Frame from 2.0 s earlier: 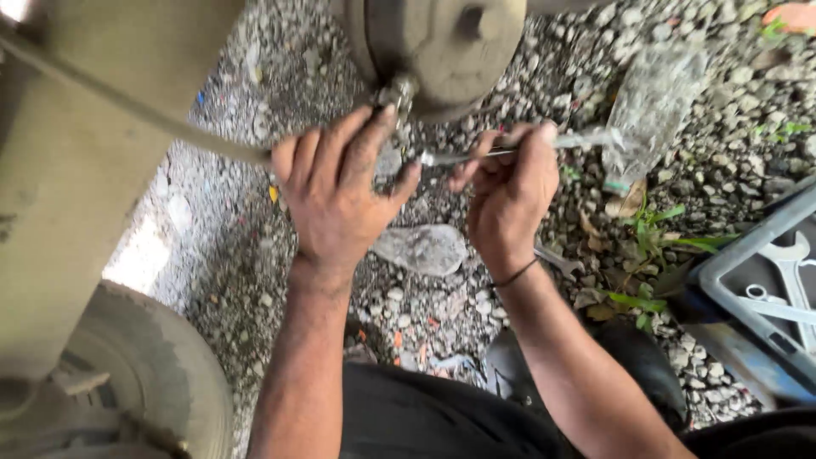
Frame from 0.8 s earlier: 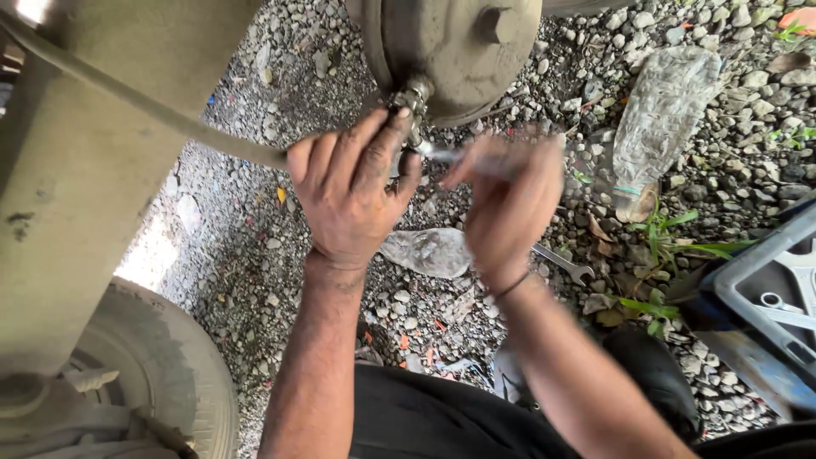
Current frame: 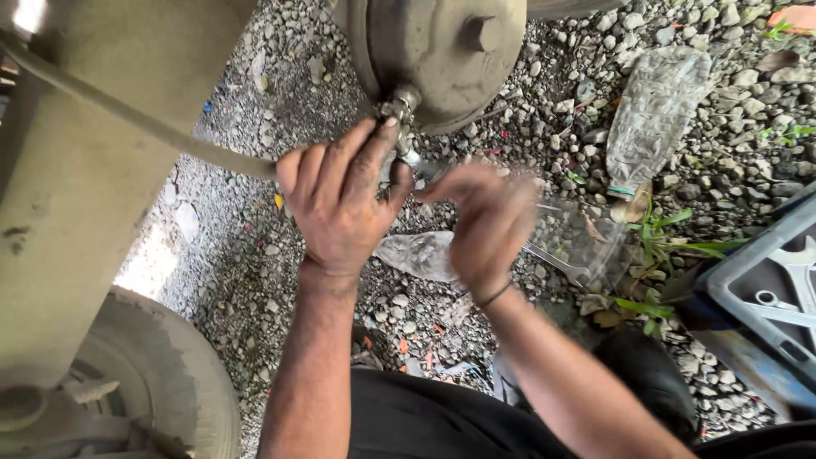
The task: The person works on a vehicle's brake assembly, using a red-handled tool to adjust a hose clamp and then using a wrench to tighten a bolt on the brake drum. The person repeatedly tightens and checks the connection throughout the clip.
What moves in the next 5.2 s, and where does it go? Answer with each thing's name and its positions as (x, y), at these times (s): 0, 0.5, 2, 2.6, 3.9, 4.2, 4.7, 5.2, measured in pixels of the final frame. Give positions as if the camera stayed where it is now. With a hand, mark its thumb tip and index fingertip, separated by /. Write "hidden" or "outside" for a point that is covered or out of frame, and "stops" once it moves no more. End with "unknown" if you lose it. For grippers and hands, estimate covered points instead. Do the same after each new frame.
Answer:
long silver combination wrench: (507, 207) (516, 212) (533, 135) (480, 248) (410, 269) (507, 119) (507, 212) (485, 240)
left hand: (405, 150)/(388, 122) (407, 156)/(386, 120) (415, 159)/(389, 120) (409, 153)/(387, 117) (399, 167)/(381, 122) (408, 152)/(385, 119) stops
right hand: (481, 164)/(455, 159) (514, 201)/(476, 202) (546, 116)/(503, 141) (466, 225)/(452, 215) (397, 273)/(396, 255) (529, 99)/(484, 131) (505, 170)/(477, 171) (488, 221)/(449, 213)

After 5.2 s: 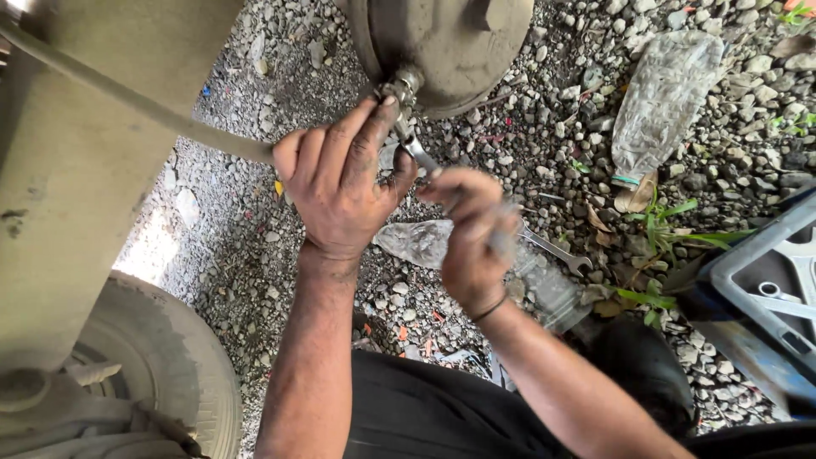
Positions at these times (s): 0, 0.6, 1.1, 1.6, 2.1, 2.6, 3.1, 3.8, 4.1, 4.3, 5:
long silver combination wrench: (488, 227) (457, 249) (508, 106) (480, 227) (521, 187) (519, 123) (492, 94) (492, 217) (528, 121) (497, 215) (447, 253)
right hand: (492, 208)/(452, 200) (434, 239)/(420, 229) (538, 76)/(495, 123) (497, 178)/(453, 178) (518, 156)/(489, 164) (539, 89)/(498, 115) (520, 68)/(465, 87) (511, 158)/(471, 173) (546, 103)/(508, 122) (507, 183)/(471, 182) (440, 239)/(430, 219)

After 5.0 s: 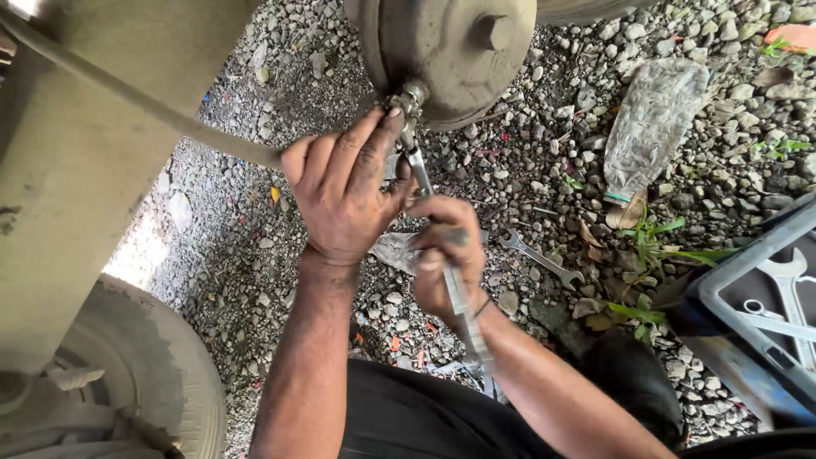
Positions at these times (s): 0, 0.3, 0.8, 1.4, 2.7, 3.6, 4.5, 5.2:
long silver combination wrench: (446, 261) (456, 255) (519, 132) (518, 127) (523, 156) (322, 222) (442, 175) (432, 164)
left hand: (415, 158)/(391, 113) (411, 156)/(389, 112) (422, 157)/(393, 114) (418, 157)/(390, 117) (412, 150)/(391, 113) (298, 163)/(304, 135) (424, 129)/(388, 102) (429, 114)/(394, 95)
right hand: (440, 247)/(430, 228) (428, 233)/(426, 222) (536, 108)/(499, 136) (523, 110)/(483, 127) (533, 134)/(496, 155) (382, 229)/(339, 246) (449, 159)/(440, 185) (443, 147)/(419, 144)

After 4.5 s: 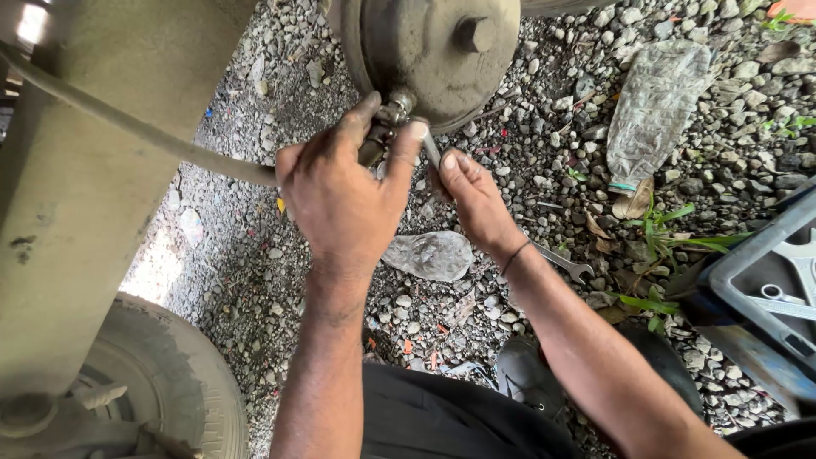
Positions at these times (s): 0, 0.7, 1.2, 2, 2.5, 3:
long silver combination wrench: (440, 176) (429, 165) (425, 159) (452, 82) (476, 13) outside
left hand: (415, 132)/(377, 107) (420, 116)/(383, 100) (417, 110)/(383, 100) (419, 99)/(388, 92) (408, 124)/(367, 126) (351, 137)/(349, 128)
right hand: (446, 159)/(438, 186) (439, 147)/(415, 146) (432, 151)/(406, 174) (429, 173)/(399, 198) (490, 60)/(491, 67) outside

